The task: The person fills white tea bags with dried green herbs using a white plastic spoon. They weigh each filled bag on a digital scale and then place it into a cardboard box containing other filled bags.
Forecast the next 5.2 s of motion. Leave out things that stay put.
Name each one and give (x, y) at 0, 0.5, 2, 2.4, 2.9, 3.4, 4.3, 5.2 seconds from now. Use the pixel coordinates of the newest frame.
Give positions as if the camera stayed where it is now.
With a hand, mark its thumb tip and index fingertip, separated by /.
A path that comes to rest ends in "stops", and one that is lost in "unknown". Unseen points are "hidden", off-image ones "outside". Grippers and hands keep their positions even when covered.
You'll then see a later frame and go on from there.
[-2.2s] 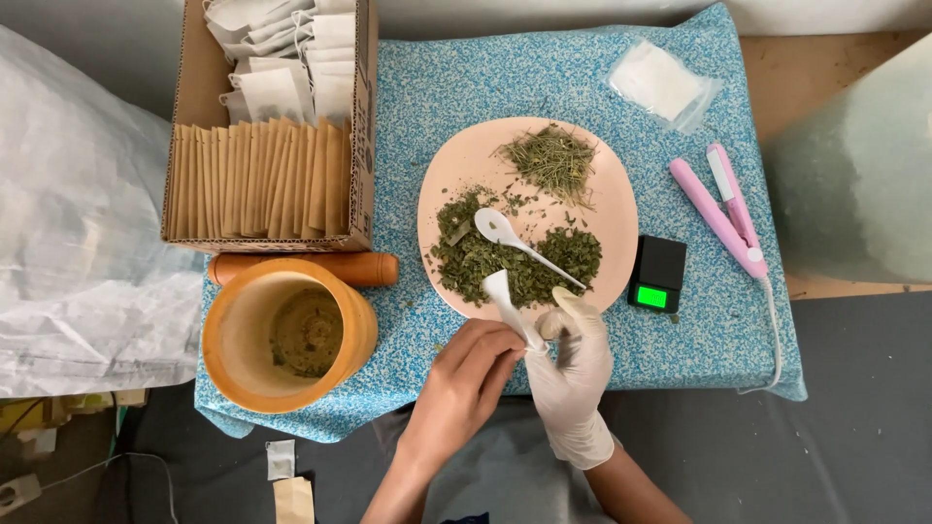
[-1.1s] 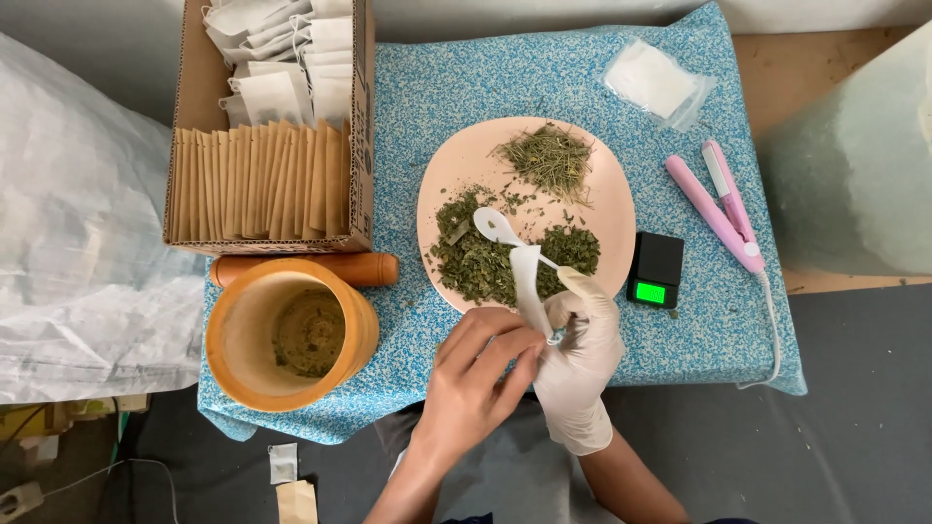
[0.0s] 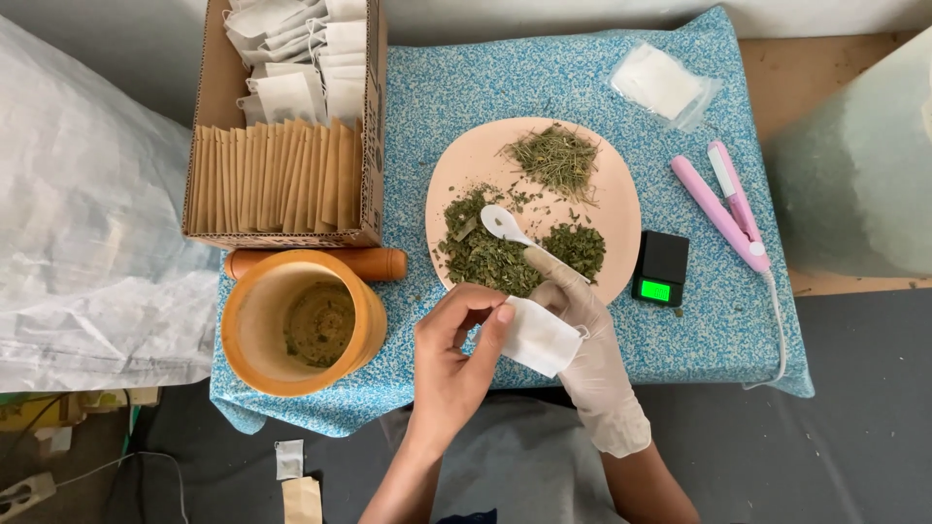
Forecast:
white tea bag: (539, 336) (543, 342) (541, 351) (540, 351) (543, 349) (538, 341) (489, 266) (503, 199)
white plastic spoon: (526, 240) (526, 240) (526, 240) (526, 240) (526, 240) (526, 240) (521, 236) (553, 188)
left hand: (506, 310)/(513, 314) (509, 315)/(514, 309) (527, 345)/(544, 322) (535, 356)/(551, 330) (543, 343)/(553, 322) (542, 338)/(552, 314) (503, 283)/(486, 235) (512, 217)/(499, 169)
right hand: (519, 316)/(526, 255) (557, 323)/(521, 272) (516, 332)/(525, 254) (512, 335)/(531, 253) (523, 347)/(534, 265) (531, 321)/(551, 253) (543, 250)/(553, 241) (586, 185)/(581, 184)

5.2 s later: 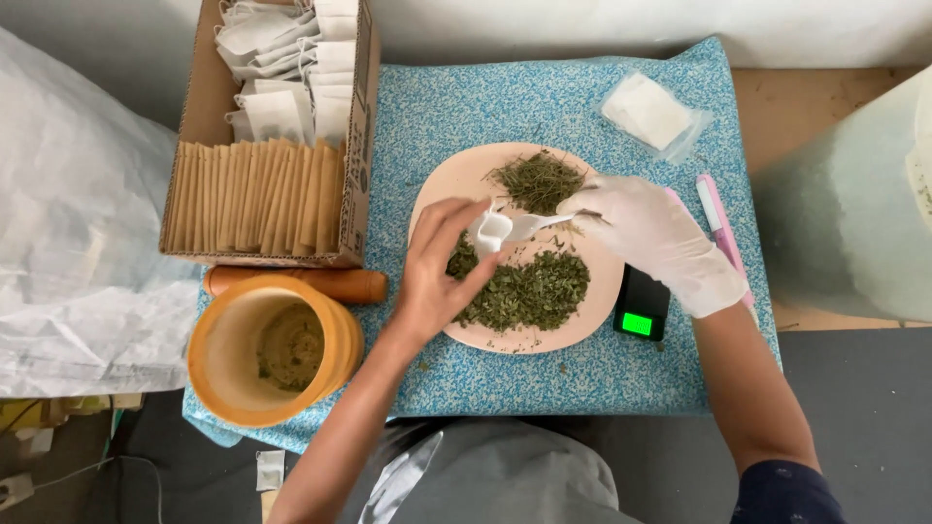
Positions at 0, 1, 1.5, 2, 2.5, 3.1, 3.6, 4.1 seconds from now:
white tea bag: (489, 233) (500, 260) stops
white plastic spoon: (542, 221) (565, 224) (588, 214) (559, 224) (567, 216) (564, 225) (565, 227) (577, 209)
left hand: (498, 251)/(486, 204) (503, 277)/(498, 234) (508, 283)/(502, 238) stops
right hand: (576, 219)/(571, 217) (590, 208)/(580, 174) (594, 187)/(590, 173) (567, 202)/(564, 189) (582, 183)/(580, 168) (571, 196)/(566, 179) (569, 198)/(563, 179) (604, 172)/(603, 159)

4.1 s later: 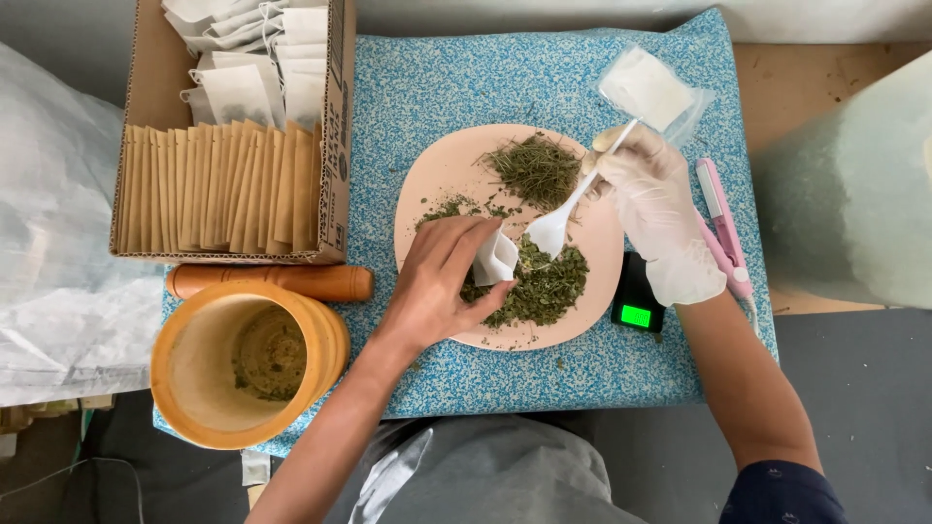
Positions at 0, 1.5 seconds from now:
left hand: (505, 282)/(497, 224) (503, 269)/(482, 207)
right hand: (602, 158)/(600, 143) (581, 181)/(600, 165)

